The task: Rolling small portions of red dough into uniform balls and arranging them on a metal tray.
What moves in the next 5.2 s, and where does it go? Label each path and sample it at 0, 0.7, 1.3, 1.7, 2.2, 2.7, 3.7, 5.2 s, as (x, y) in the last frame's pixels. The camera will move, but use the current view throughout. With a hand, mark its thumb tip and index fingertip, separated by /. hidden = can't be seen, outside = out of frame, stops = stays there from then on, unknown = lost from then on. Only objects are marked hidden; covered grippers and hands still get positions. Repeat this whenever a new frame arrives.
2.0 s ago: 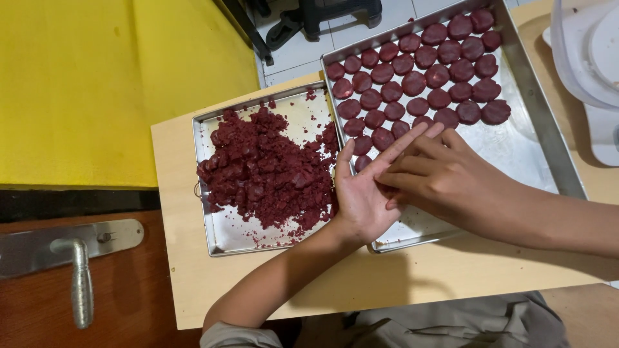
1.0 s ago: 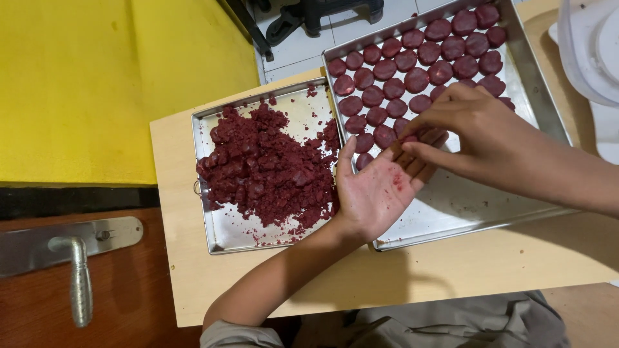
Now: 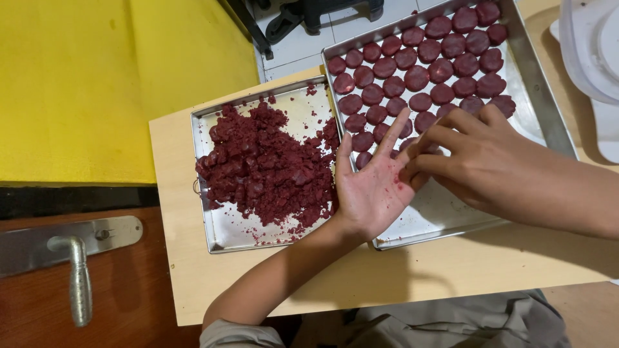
left hand: (349, 131)/(409, 109) (343, 133)/(406, 111) (351, 134)/(410, 145) (354, 134)/(413, 145) (356, 133)/(413, 144) (359, 133)/(413, 139) (373, 131)/(443, 135) (369, 128)/(432, 123)
right hand: (443, 175)/(413, 169) (457, 138)/(440, 119) (488, 149)/(461, 142) (483, 159)/(466, 156) (494, 153)/(476, 158) (460, 143)/(456, 126) (398, 206)/(372, 185) (404, 235)/(393, 180)

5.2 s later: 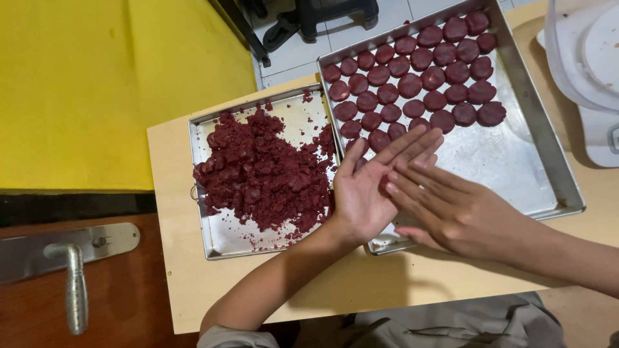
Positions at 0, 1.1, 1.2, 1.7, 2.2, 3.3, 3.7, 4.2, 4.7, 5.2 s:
small red dough ball: hidden hidden hidden (376, 168) hidden (372, 179) stops
left hand: (363, 134)/(424, 129) (368, 137)/(421, 125) (366, 136)/(419, 123) (347, 129)/(402, 113) (356, 132)/(415, 122) (356, 134)/(408, 121) (360, 134)/(419, 126) (364, 132)/(425, 129) (368, 137)/(413, 131) (365, 133)/(425, 128)
right hand: (398, 239)/(386, 185) (397, 288)/(375, 223) (401, 263)/(372, 204) (393, 235)/(383, 171) (404, 256)/(370, 203) (414, 244)/(379, 191) (416, 263)/(376, 203) (416, 271)/(369, 219) (410, 229)/(374, 170) (425, 279)/(381, 225)

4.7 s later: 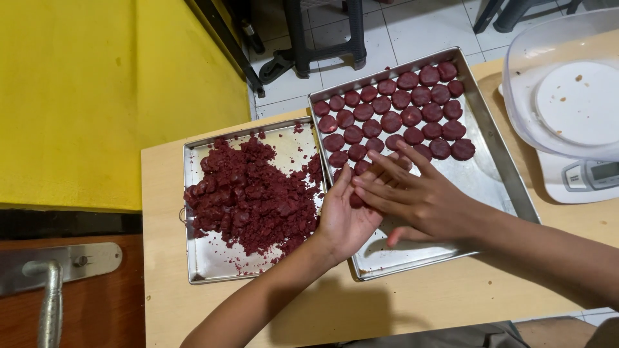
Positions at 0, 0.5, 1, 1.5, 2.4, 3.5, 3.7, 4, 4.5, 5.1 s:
small red dough ball: (357, 200) (355, 204) (354, 208) (352, 213) hidden (357, 228) hidden hidden hidden hidden
left hand: (350, 162)/(390, 159) (347, 158)/(401, 157) (348, 160)/(399, 156) (350, 162)/(398, 155) (345, 159)/(399, 156) (354, 160)/(402, 161) (353, 161)/(403, 162) (349, 161)/(403, 160) (351, 161)/(405, 161) (357, 163)/(409, 165)
right hand: (387, 247)/(355, 192) (401, 297)/(360, 244) (379, 273)/(346, 222) (379, 264)/(357, 212) (376, 286)/(346, 258) (363, 229)/(351, 221) (374, 231)/(351, 222) (380, 236)/(361, 229) (382, 236)/(363, 231) (387, 240)/(360, 229)

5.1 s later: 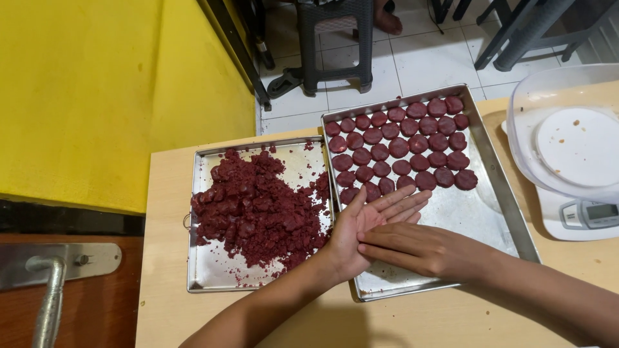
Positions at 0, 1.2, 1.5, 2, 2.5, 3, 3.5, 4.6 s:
left hand: (367, 183)/(416, 189) (361, 183)/(413, 187) (361, 182)/(413, 186) (358, 183)/(409, 182) (350, 180)/(402, 178) (365, 189)/(397, 195) (353, 180)/(406, 181) (360, 186)/(387, 199)
right hand: (392, 261)/(367, 249) (385, 256)/(368, 250) (386, 253)/(370, 249) (362, 267)/(354, 232) (388, 285)/(366, 246) (380, 261)/(363, 204) (398, 289)/(371, 243) (406, 259)/(378, 212)

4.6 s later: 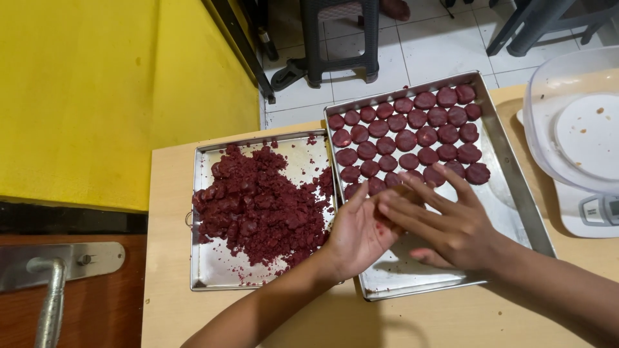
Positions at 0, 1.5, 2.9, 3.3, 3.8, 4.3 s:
left hand: (365, 182)/(393, 196) (382, 189)/(416, 197) (366, 179)/(419, 181) (359, 177)/(413, 181) (346, 210)/(381, 144) (322, 178)/(382, 165)
right hand: (412, 259)/(383, 210) (389, 273)/(369, 220) (392, 281)/(368, 229) (384, 276)/(372, 195) (337, 297)/(304, 208) (337, 291)/(304, 196)

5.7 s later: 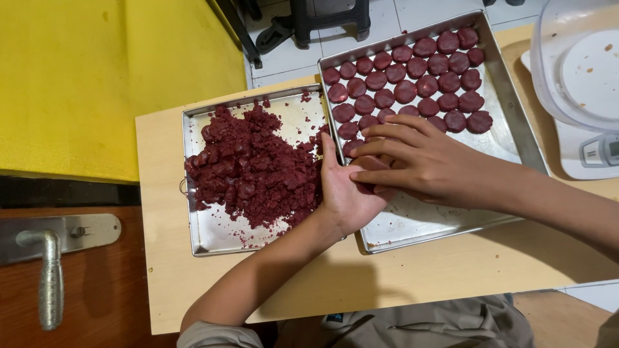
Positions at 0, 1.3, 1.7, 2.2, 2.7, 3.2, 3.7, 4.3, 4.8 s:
small red dough ball: (370, 185) (368, 182) (368, 183) (405, 161) (430, 148) (424, 153) stops
left hand: (322, 132)/(389, 142) (323, 130)/(377, 143) (322, 130)/(383, 142) (330, 127)/(396, 117) (350, 129)/(381, 162) (348, 128)/(387, 152) (349, 128)/(389, 150) (351, 129)/(390, 149) (359, 137)/(390, 148)
right hand: (385, 181)/(349, 174) (383, 182)/(369, 168) (377, 185)/(366, 169) (413, 174)/(404, 146) (435, 153)/(436, 137) (428, 165)/(428, 144) (431, 168)/(431, 151) (433, 166)/(433, 150) (439, 149)/(439, 117)

